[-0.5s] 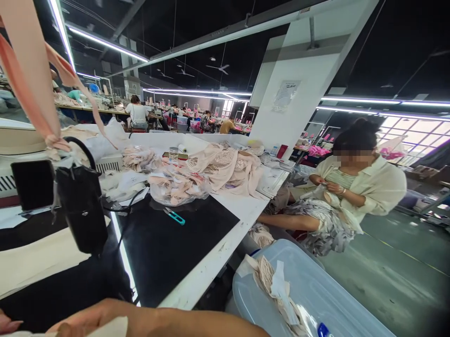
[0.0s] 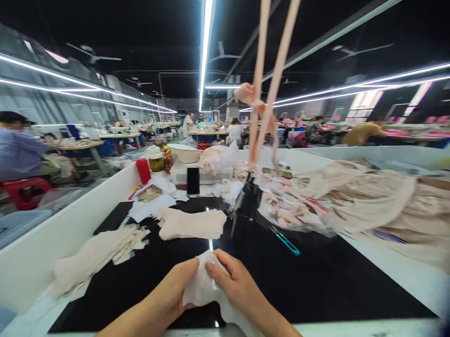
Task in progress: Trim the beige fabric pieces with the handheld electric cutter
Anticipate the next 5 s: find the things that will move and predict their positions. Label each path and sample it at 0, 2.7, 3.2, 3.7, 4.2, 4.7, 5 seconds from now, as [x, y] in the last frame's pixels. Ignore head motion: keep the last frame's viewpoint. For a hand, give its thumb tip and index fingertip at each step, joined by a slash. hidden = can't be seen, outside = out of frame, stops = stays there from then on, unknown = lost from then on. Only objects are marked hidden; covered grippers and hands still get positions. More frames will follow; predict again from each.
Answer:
beige fabric piece: [207, 286] [219, 295] [230, 289] [227, 294] [228, 303] [224, 311] [215, 317]
left hand: [198, 259]/[213, 271] [216, 263]/[217, 269] unknown

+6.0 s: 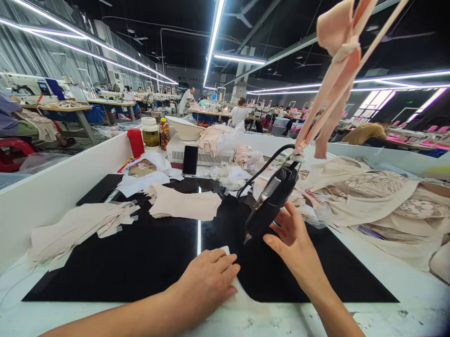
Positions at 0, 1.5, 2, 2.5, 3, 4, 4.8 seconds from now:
beige fabric piece: [229, 292] [229, 288] [229, 288] [230, 288] [229, 289] [216, 279] [187, 254]
black handheld electric cutter: [271, 200] [266, 205] [267, 205] [267, 204] [262, 207] [293, 219] [299, 238]
left hand: [237, 291]/[238, 269] [238, 290]/[234, 264] [239, 289]/[234, 263] [238, 288]/[234, 264] [237, 291]/[234, 263] [216, 262]/[220, 251] [234, 300]/[236, 279]
right hand: [262, 228]/[278, 200] [244, 207]/[255, 203] [243, 208]/[253, 205] [244, 206]/[255, 200] [240, 208]/[254, 197] [266, 217]/[279, 209] [270, 240]/[283, 225]

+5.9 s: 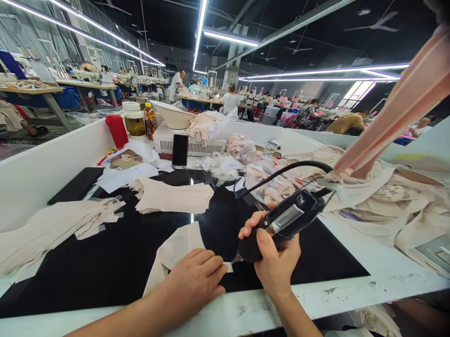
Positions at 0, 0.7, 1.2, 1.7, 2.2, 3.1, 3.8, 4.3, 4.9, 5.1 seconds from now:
beige fabric piece: [179, 249] [179, 247] [179, 248] [181, 242] [178, 244] [186, 245] [189, 241] stops
black handheld electric cutter: [281, 224] [286, 231] [286, 231] [272, 227] [290, 228] [288, 230] [292, 230] [293, 231] [293, 230] [297, 225]
left hand: [226, 290]/[227, 269] [224, 289]/[227, 268] [226, 288]/[226, 268] [223, 282]/[224, 263] [223, 284]/[224, 267] [213, 275]/[224, 274] [212, 268]/[218, 266] stops
right hand: [256, 225]/[270, 209] [259, 231]/[271, 215] [260, 232]/[273, 215] [250, 227]/[256, 222] [261, 231]/[275, 214] [258, 233]/[271, 218] [261, 233]/[275, 216] [261, 234]/[275, 216] [264, 234]/[277, 216] [265, 227]/[278, 212]

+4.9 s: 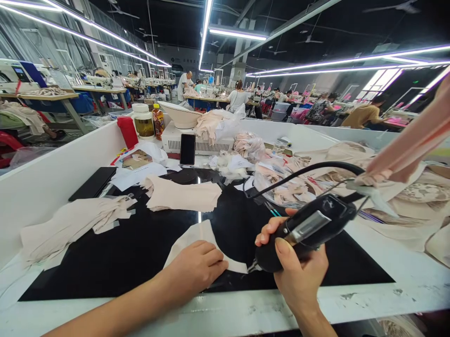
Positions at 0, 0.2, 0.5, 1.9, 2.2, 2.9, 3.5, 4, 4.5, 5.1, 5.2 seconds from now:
beige fabric piece: [197, 239] [197, 238] [197, 239] [197, 239] [197, 239] [196, 239] [196, 239] [215, 248] [214, 257] [198, 278] [197, 280]
black handheld electric cutter: [307, 230] [311, 224] [289, 218] [303, 225] [292, 229] [307, 232] [306, 233] [286, 226] [285, 202] [289, 213] [287, 213]
left hand: [223, 266]/[227, 265] [223, 265]/[227, 266] [223, 265]/[227, 265] [221, 266]/[226, 267] [222, 268]/[228, 266] [222, 268]/[227, 268] [221, 267]/[227, 266] [208, 250]/[215, 253] [208, 264]/[216, 271] [227, 276]/[238, 252] [225, 277]/[235, 251]
right hand: [275, 233]/[288, 215] [276, 226]/[290, 211] [260, 219]/[275, 204] [272, 226]/[285, 210] [261, 233]/[274, 214] [275, 233]/[288, 215] [271, 235]/[287, 217] [262, 226]/[270, 219] [266, 202]/[275, 200] [265, 212]/[277, 203] [262, 212]/[275, 201]

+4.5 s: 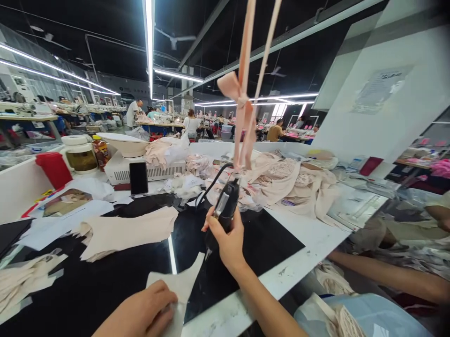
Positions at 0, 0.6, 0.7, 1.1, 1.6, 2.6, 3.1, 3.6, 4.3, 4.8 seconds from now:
beige fabric piece: [176, 290] [160, 327] [159, 330] [157, 332] [156, 333] [157, 336] outside [155, 336] outside outside
black handheld electric cutter: [222, 212] [226, 220] [225, 221] [217, 218] [204, 223] [217, 221] [216, 221] [215, 222] [213, 222] [214, 228]
left hand: [170, 302]/[180, 307] [193, 307]/[201, 273] [191, 309]/[199, 273] [189, 312]/[192, 272] [187, 310]/[196, 262] [190, 312]/[185, 282] [189, 312]/[184, 283] [188, 310]/[185, 281] [189, 312]/[188, 280] [188, 313]/[191, 275]
right hand: [208, 215]/[216, 212] [208, 225]/[218, 214] [206, 225]/[216, 213] [199, 225]/[206, 219] [185, 232]/[196, 223] [197, 228]/[205, 221] [197, 229]/[206, 221] [195, 229]/[204, 223] [195, 229]/[203, 221] [193, 237]/[202, 228]

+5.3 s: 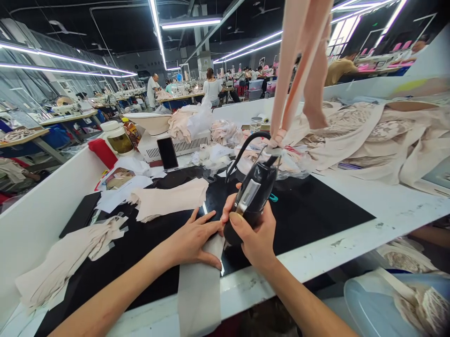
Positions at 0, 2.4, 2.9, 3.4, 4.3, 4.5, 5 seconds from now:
beige fabric piece: [200, 284] [202, 273] [201, 289] [201, 288] [197, 289] stops
black handheld electric cutter: [251, 200] [224, 198] [247, 201] [248, 200] [242, 204] stops
left hand: [224, 269]/[226, 235] [208, 251]/[218, 250] [219, 266]/[216, 260] [217, 266]/[215, 261] [213, 263]/[217, 259] [213, 265]/[218, 261] [214, 267]/[217, 261]
right hand: [227, 211]/[235, 201] [199, 217]/[219, 203] [224, 214]/[235, 193] [222, 213]/[234, 196] [219, 215]/[228, 205] [220, 215]/[226, 207] [218, 218]/[227, 206]

